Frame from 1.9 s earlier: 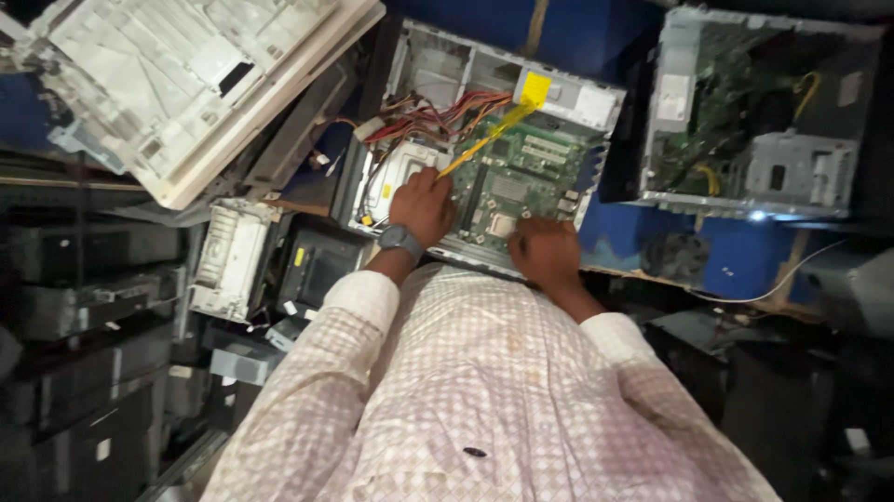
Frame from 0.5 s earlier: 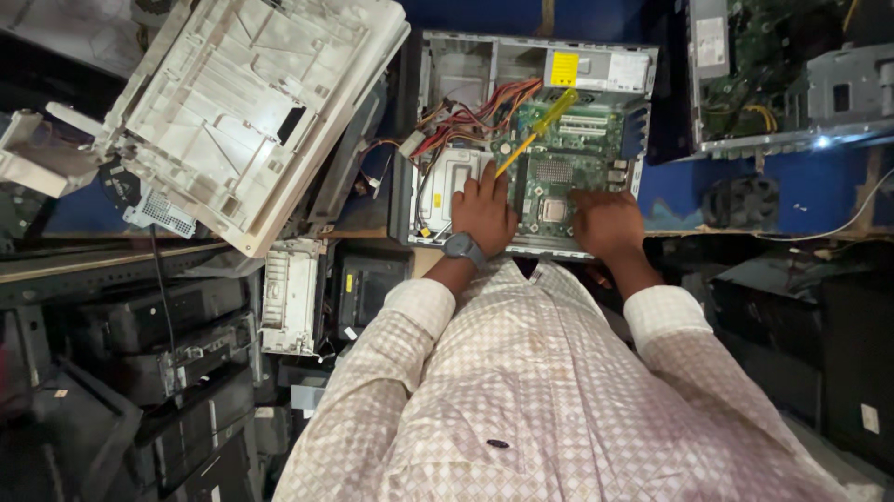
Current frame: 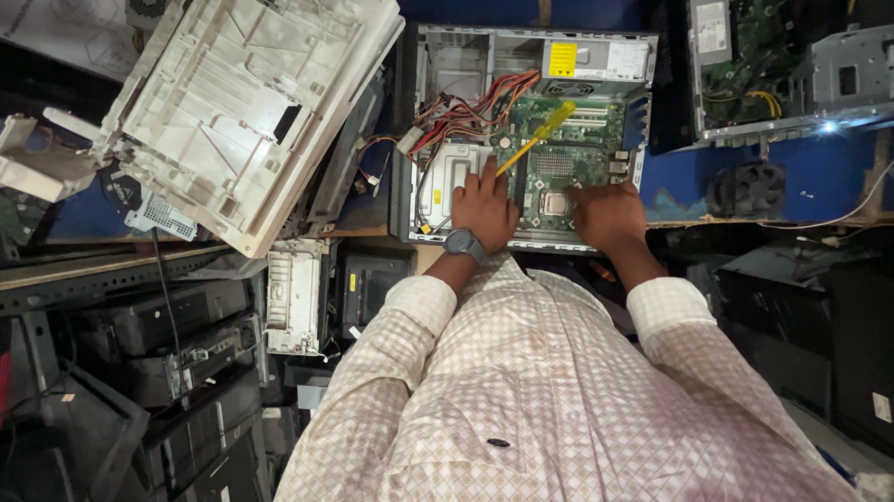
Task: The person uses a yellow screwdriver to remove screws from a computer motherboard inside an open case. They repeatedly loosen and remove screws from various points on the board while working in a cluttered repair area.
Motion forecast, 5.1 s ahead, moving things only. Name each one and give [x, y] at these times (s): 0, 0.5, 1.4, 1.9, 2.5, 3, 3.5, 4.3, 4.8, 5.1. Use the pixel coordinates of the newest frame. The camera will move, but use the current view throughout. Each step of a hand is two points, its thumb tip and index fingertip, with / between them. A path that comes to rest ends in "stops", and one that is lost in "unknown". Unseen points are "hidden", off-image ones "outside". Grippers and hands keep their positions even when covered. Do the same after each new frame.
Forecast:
right hand: [580, 211]/[569, 191] [579, 213]/[569, 193] [579, 198]/[590, 197] [565, 190]/[583, 184] [565, 186]/[582, 183] [564, 187]/[580, 184] [564, 185]/[582, 175] [577, 174]/[581, 173] [575, 207]/[563, 188] [574, 207]/[572, 197]

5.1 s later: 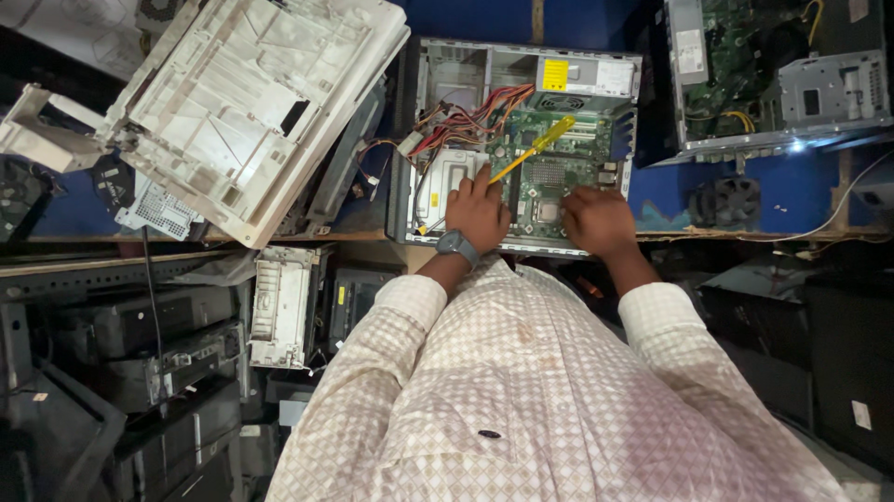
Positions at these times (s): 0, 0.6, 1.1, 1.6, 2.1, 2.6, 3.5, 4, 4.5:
right hand: [566, 216]/[565, 207] [545, 214]/[521, 203] [524, 199]/[518, 189] [522, 200]/[513, 194] [551, 201]/[550, 195] [546, 192]/[544, 188] [541, 230]/[536, 200] [563, 227]/[563, 205] [573, 224]/[573, 210]

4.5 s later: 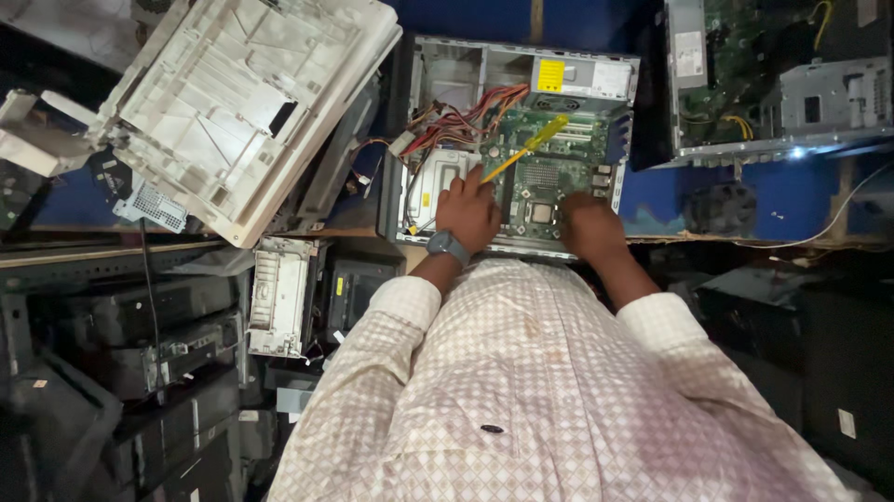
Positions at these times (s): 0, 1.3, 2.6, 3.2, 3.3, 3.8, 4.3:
right hand: [564, 224]/[564, 209] [563, 233]/[540, 220] [550, 233]/[544, 210] [546, 231]/[538, 210] stops

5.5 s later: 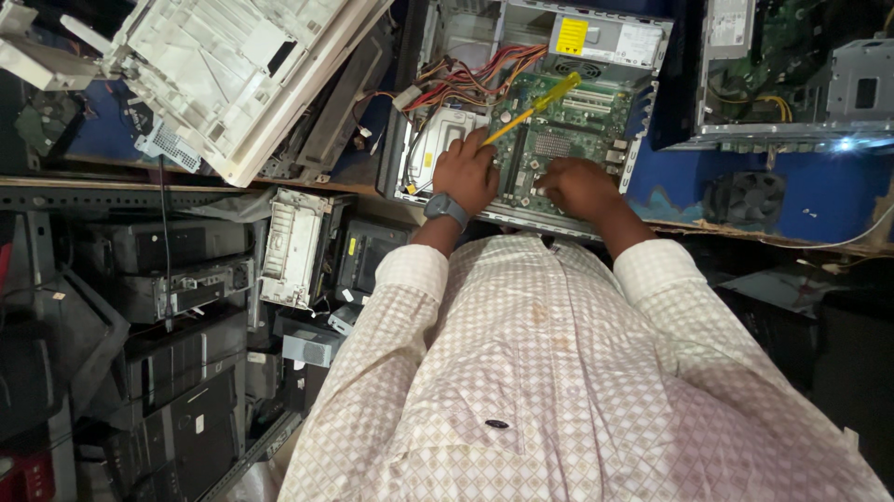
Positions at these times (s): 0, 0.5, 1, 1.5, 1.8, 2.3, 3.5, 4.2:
right hand: [551, 195]/[538, 189] [549, 195]/[539, 188] [547, 196]/[539, 187] [545, 198]/[540, 184] [549, 197]/[541, 181] [576, 195]/[575, 182] [591, 183]/[588, 176] [567, 203]/[566, 180]

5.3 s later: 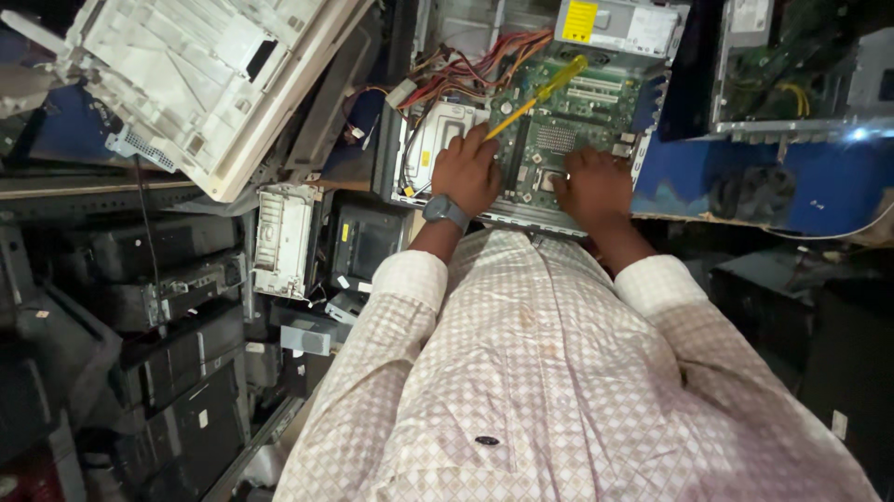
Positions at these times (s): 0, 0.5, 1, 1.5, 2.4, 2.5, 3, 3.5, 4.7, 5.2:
right hand: [553, 183]/[569, 166] [547, 187]/[559, 171] [546, 190]/[556, 180] [559, 192]/[573, 165] [555, 204]/[566, 187] [554, 205]/[560, 188] [542, 193]/[547, 170] [516, 177]/[514, 153] [553, 164]/[563, 165] [554, 166]/[575, 165]

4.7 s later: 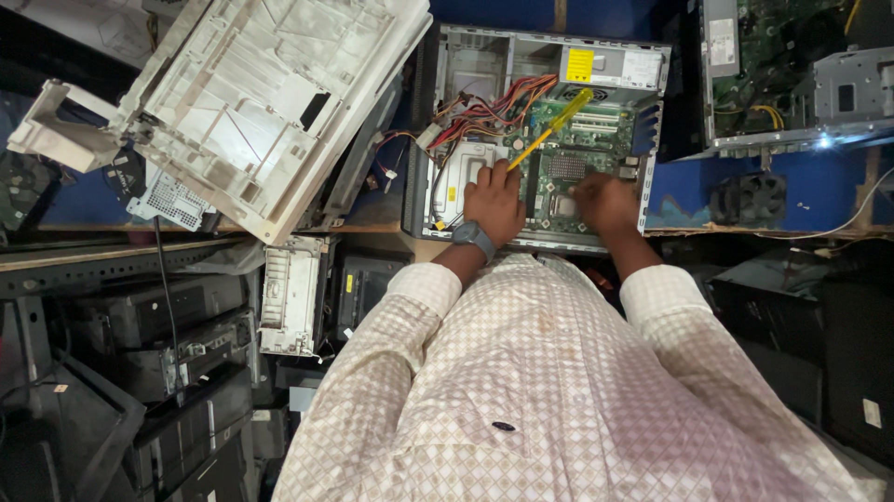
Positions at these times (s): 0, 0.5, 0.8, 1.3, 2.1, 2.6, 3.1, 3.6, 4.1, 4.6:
yellow screwdriver: [552, 128] [551, 130] [551, 130] [552, 133] [555, 135] [555, 147] stops
left hand: [519, 205]/[516, 170] [518, 204]/[515, 170] [519, 205]/[515, 170] [521, 208]/[517, 174] [520, 208]/[518, 174] [524, 218]/[515, 180] stops
right hand: [571, 191]/[579, 191] [570, 193]/[588, 191] [571, 194]/[595, 191] [570, 197]/[594, 198] [572, 232]/[573, 196] [568, 228]/[577, 189] [566, 225]/[576, 194] [574, 220]/[582, 217] [579, 220]/[586, 226] [579, 222]/[588, 229]

